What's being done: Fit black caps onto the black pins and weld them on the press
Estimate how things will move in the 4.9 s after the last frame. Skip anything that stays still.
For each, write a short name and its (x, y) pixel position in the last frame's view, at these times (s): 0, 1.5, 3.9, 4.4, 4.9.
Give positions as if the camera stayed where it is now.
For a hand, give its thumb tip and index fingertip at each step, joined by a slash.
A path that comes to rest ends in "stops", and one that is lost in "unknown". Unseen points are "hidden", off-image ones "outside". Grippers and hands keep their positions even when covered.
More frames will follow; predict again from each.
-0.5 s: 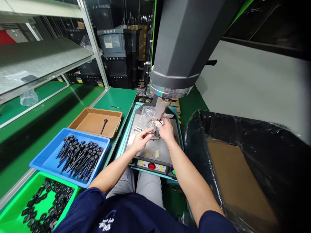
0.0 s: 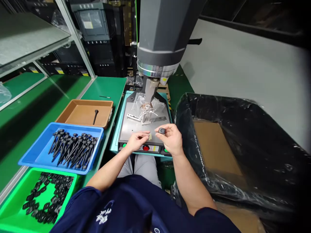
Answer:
black pin with cap: (162, 131) (112, 153) hidden hidden hidden
black cap: hidden hidden hidden (57, 198) (95, 169)
left hand: (150, 137)/(151, 136) (50, 159)/(51, 156) (67, 193)/(67, 191) (63, 192)/(63, 196) (103, 170)/(102, 167)
right hand: (156, 134)/(163, 129) (115, 162)/(116, 150) unknown

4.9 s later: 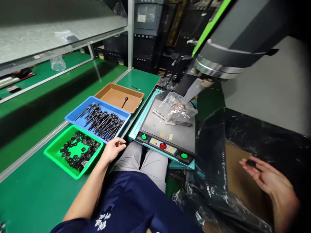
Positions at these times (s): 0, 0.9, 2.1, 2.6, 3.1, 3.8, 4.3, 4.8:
black pin: (251, 163) (156, 156) (179, 148) (178, 124) (183, 108) (181, 107) stops
black cap: (120, 142) (156, 153) (180, 135) (182, 116) (184, 105) (182, 104) stops
clear plastic film: (177, 109) (177, 109) (177, 109) (177, 109) (177, 109) (177, 109) (191, 104) (209, 95)
left hand: (127, 146)/(125, 144) (154, 153)/(154, 149) (177, 137)/(176, 133) (177, 112)/(176, 109) (182, 108)/(180, 101) (182, 110)/(179, 101) (179, 112)/(179, 100) (179, 111)/(182, 96)
right hand: (252, 151)/(252, 160) (154, 159)/(153, 158) (183, 135)/(177, 134) (183, 116)/(181, 114) (182, 107)/(183, 105) (182, 105)/(182, 103) (199, 108)/(191, 105) (208, 91)/(207, 88)

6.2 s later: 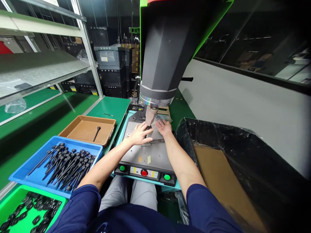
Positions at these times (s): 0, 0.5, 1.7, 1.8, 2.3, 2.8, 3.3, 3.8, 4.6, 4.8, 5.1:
clear plastic film: (162, 120) (161, 121) (158, 125) stops
left hand: (152, 140)/(153, 130) (150, 140)/(152, 130) (147, 143)/(153, 133) (147, 143)/(153, 133) (126, 155)/(124, 144) (122, 167)/(119, 156) (122, 171)/(118, 157) (121, 169)/(118, 156) (121, 167)/(117, 155) (124, 157)/(121, 145) (144, 144)/(144, 131)
right hand: (168, 121)/(163, 119) (167, 122)/(162, 123) (173, 144)/(170, 144) (173, 146)/(170, 145) (173, 169)/(175, 165) (167, 177)/(177, 170) (167, 179)/(175, 173) (167, 178)/(176, 171) (168, 180)/(175, 172) (172, 176)/(178, 171) (164, 160)/(164, 156)

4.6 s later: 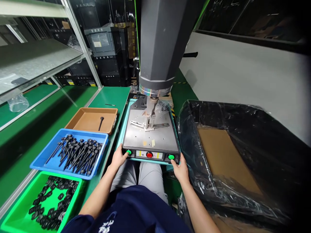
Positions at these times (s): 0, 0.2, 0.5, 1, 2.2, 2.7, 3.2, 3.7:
black pin: (152, 117) (152, 117) (152, 117) (153, 116) (153, 147) (130, 151) (114, 163) (125, 163)
black cap: (150, 114) (150, 114) (150, 114) (153, 114) (153, 146) (129, 147) (111, 163) hidden
left hand: (127, 152)/(122, 142) (129, 142)/(125, 132) (147, 129)/(146, 117) (150, 122)/(151, 114) (153, 152)/(153, 149) (134, 162)/(135, 161) (88, 168)/(88, 166) (58, 155)/(59, 154)
right hand: (172, 159)/(179, 152) (176, 156)/(181, 151) (167, 142)/(168, 138) (153, 117)/(153, 111) (149, 147)/(154, 142) (128, 155)/(129, 154) (120, 162)/(121, 158) (130, 163)/(131, 160)

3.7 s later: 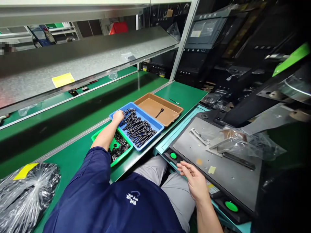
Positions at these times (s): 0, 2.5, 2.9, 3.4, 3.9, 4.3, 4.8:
black pin: hidden hidden (196, 181) (198, 183) (197, 186) (205, 188) (206, 185)
black cap: hidden (158, 140) (194, 162) (198, 167) (199, 168) (207, 170) (212, 170)
left hand: (124, 117)/(124, 116) (160, 143)/(160, 140) (195, 162)/(195, 159) (196, 166)/(195, 163) (197, 167)/(197, 165) (204, 173)/(206, 168) (209, 172)/(212, 169)

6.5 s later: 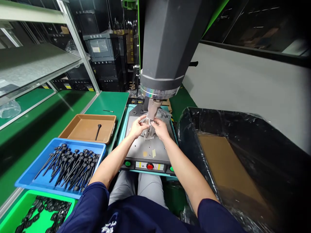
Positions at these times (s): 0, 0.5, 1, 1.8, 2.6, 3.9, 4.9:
left hand: (151, 126)/(146, 116) (150, 128)/(146, 117) (149, 127)/(145, 114) (154, 134)/(154, 122) (153, 134)/(155, 123) (126, 162)/(122, 153) (125, 156)/(123, 149)
right hand: (152, 122)/(151, 119) (166, 116)/(161, 117) (157, 117)/(162, 116) (158, 118)/(159, 116) (172, 123)/(171, 122) (174, 168)/(182, 159) (174, 168)/(182, 160)

